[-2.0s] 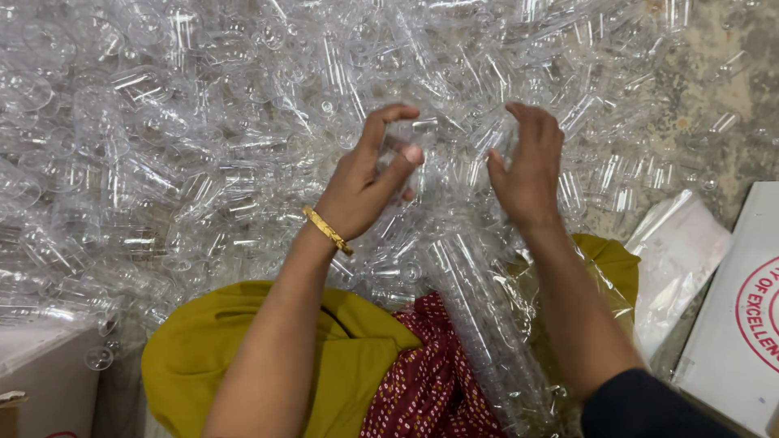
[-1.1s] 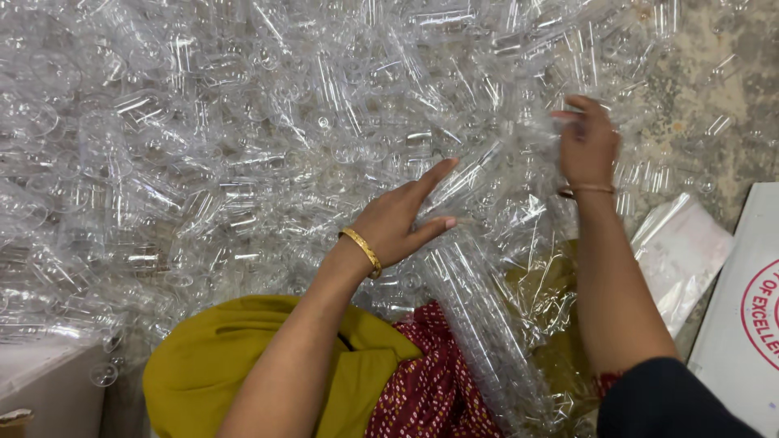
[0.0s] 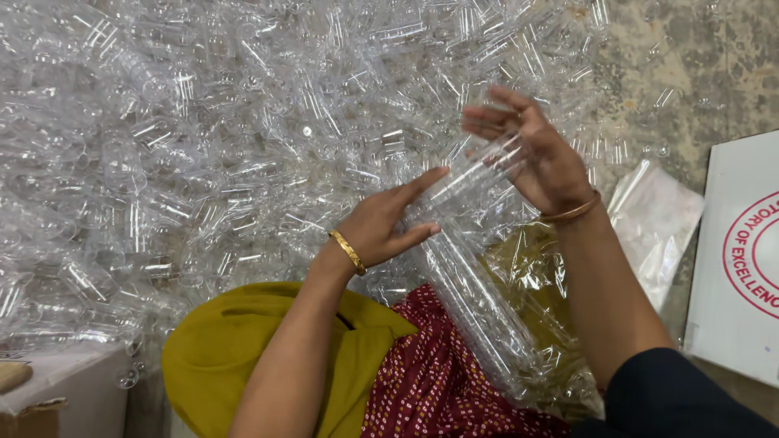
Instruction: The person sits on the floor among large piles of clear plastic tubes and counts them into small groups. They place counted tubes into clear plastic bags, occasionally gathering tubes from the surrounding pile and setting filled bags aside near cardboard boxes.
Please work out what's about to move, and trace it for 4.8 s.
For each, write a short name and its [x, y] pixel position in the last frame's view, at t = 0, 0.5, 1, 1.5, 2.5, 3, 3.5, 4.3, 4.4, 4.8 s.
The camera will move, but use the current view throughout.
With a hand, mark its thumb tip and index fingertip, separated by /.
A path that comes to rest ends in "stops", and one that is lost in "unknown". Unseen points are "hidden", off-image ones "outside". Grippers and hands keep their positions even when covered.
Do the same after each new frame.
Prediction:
stack of nested clear tubes: [475, 176] [379, 137] [388, 150] [411, 175] [403, 197] [433, 224] [478, 102] [364, 136] [360, 145] [288, 114]
left hand: [439, 229]/[442, 164] [390, 177]/[379, 136] [376, 173]/[394, 150] [397, 190]/[403, 165] [380, 156]/[361, 119] [348, 155]/[326, 117] [440, 242]/[429, 190] [414, 212]/[362, 151] [410, 209]/[359, 151] [378, 201]/[312, 142]
right hand: [526, 130]/[502, 104] [389, 248]/[388, 207] [424, 269]/[425, 234] [444, 291]/[445, 253] [450, 302]/[446, 261] [484, 288]/[482, 242] [471, 209]/[476, 144] [432, 266]/[435, 224] [435, 266]/[436, 224] [503, 247]/[499, 223]

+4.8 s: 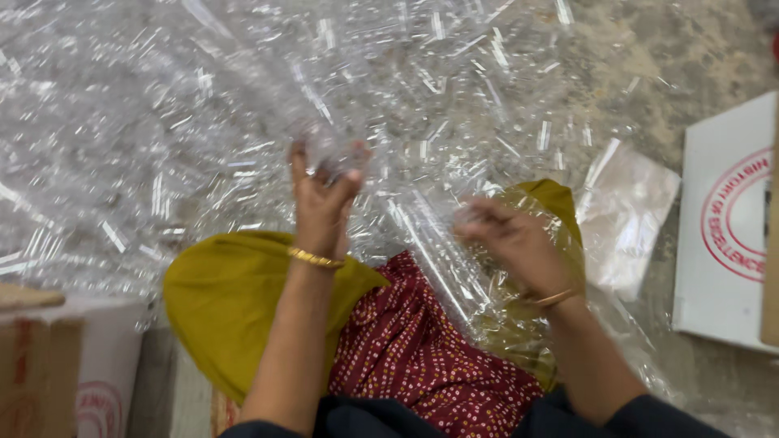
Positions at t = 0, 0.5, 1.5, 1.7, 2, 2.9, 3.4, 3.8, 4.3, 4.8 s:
stack of nested clear tubes: [286, 103] [343, 101] [319, 97] [363, 125] [395, 126] [369, 146] [366, 147] [407, 203] [410, 154] [388, 146]
left hand: [361, 176]/[309, 130] [396, 195]/[358, 143] [404, 178]/[364, 123] [417, 197]/[383, 133] [363, 155]/[363, 111] [396, 183]/[344, 112] [388, 170]/[330, 106] [417, 242]/[404, 174] [420, 226]/[394, 163] [417, 206]/[376, 154]
right hand: [483, 226]/[481, 205] [592, 153]/[585, 145] [465, 220]/[465, 208] [458, 220]/[454, 204] [453, 236]/[443, 206] [441, 247]/[435, 210] [436, 260]/[435, 204] [488, 97]/[520, 42] [436, 226]/[429, 212] [432, 236]/[430, 234]

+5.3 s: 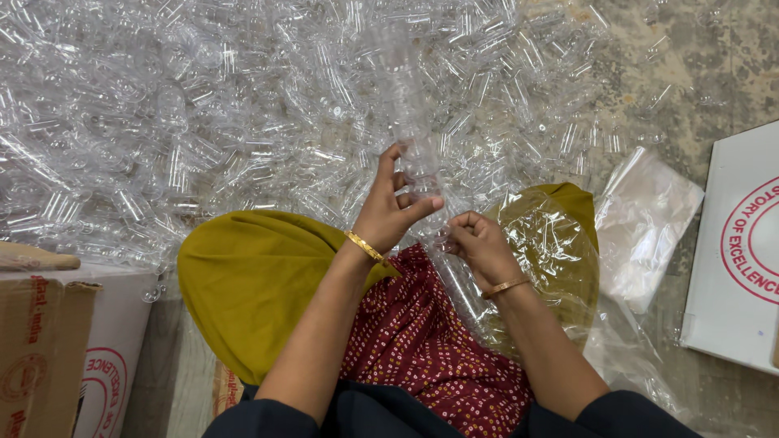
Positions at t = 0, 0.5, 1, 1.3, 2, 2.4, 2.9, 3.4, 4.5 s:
clear plastic bag of stacked tubes: [526, 273] [526, 273] [526, 273] [526, 273] [526, 273] [526, 273] [507, 258] [526, 264] [525, 271]
stack of nested clear tubes: [411, 140] [403, 133] [406, 140] [406, 141] [405, 142] [417, 150] [673, 204] [615, 357] hidden
left hand: [437, 201]/[403, 144] [404, 164]/[415, 142] [403, 159]/[413, 137] [403, 163]/[413, 137] [383, 153]/[412, 136] [400, 158]/[432, 143] [563, 342]/[576, 325] [589, 270]/[578, 273] [394, 173]/[413, 148]
right hand: [450, 223]/[449, 226] [436, 239]/[441, 207] [441, 244]/[444, 215] [457, 235]/[447, 213] [449, 251]/[446, 217] [444, 259]/[445, 218] [602, 303]/[641, 267] [645, 423]/[671, 390] [698, 317]/[697, 311]

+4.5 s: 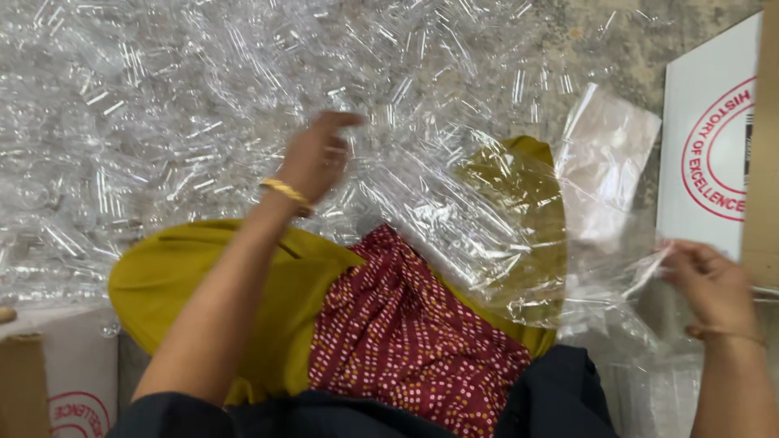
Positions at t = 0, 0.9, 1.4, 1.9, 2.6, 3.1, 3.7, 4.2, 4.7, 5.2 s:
clear plastic bag of stacked tubes: [499, 231] [458, 230] stops
stack of nested clear tubes: hidden hidden hidden hidden hidden hidden [336, 167] [334, 156] [332, 144] [338, 148]
left hand: [346, 155]/[360, 125] [273, 164]/[273, 143] [331, 170]/[313, 135] [339, 147]/[357, 145] [370, 166]/[381, 154] [335, 144]/[360, 131] [335, 187]/[325, 153] [337, 181]/[328, 137] [332, 177]/[317, 134] [341, 180]/[328, 137]
right hand: [669, 247]/[668, 241] [362, 178]/[362, 153] [401, 139]/[400, 121] [356, 213]/[380, 128] [395, 166]/[391, 154] unknown

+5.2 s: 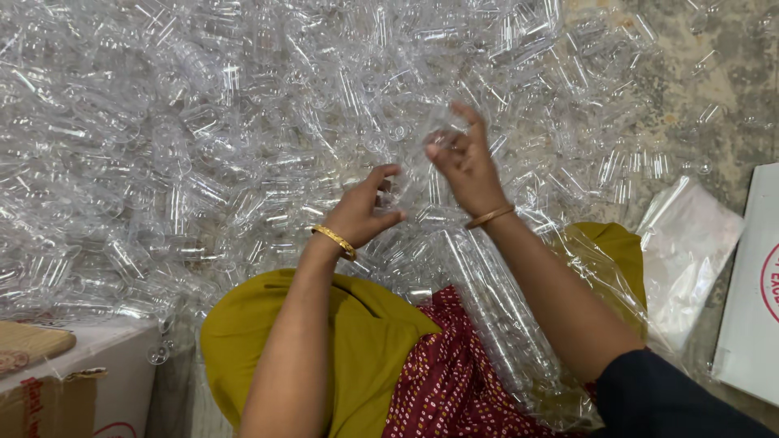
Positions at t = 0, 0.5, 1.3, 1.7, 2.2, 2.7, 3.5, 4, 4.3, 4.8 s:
stack of nested clear tubes: [402, 183] [390, 152] [430, 158] [382, 106] [379, 103] [391, 90] [385, 82] [415, 118] [403, 139] [391, 163]
left hand: [399, 216]/[391, 169] [370, 200]/[367, 152] [377, 205]/[381, 159] [369, 181]/[353, 132] [367, 179]/[351, 132] [379, 172]/[361, 122] [404, 178]/[390, 131] [420, 195]/[405, 146] [361, 136]/[370, 112] [369, 145]/[365, 110]
right hand: [435, 151]/[456, 106] [445, 204]/[426, 161] [482, 136]/[466, 116] [438, 177]/[433, 169] [417, 174]/[417, 165] unknown

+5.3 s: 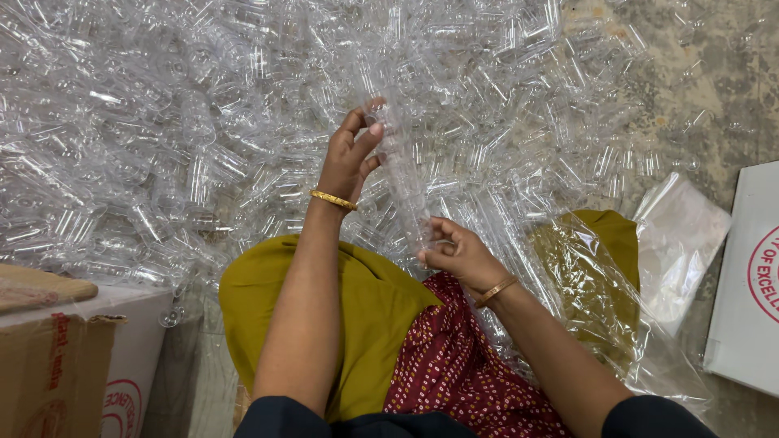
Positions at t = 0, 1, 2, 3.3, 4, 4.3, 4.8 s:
clear plastic bag of stacked tubes: [550, 290] [550, 290] [550, 290] [548, 283] [572, 293] [575, 311] [529, 287]
stack of nested clear tubes: [399, 158] [393, 173] [428, 186] [633, 244] [586, 315] [515, 260] hidden
left hand: [378, 128]/[380, 101] [366, 129]/[371, 104] [396, 158]/[392, 121] [555, 349]/[571, 322] [635, 395]/[703, 344] outside/[738, 398] [553, 366]/[586, 327]
right hand: [419, 256]/[420, 225] [419, 261]/[421, 227] [452, 288]/[452, 245] [609, 346]/[663, 312] [625, 408]/[651, 375] [553, 323]/[569, 286] [642, 317]/[622, 310]

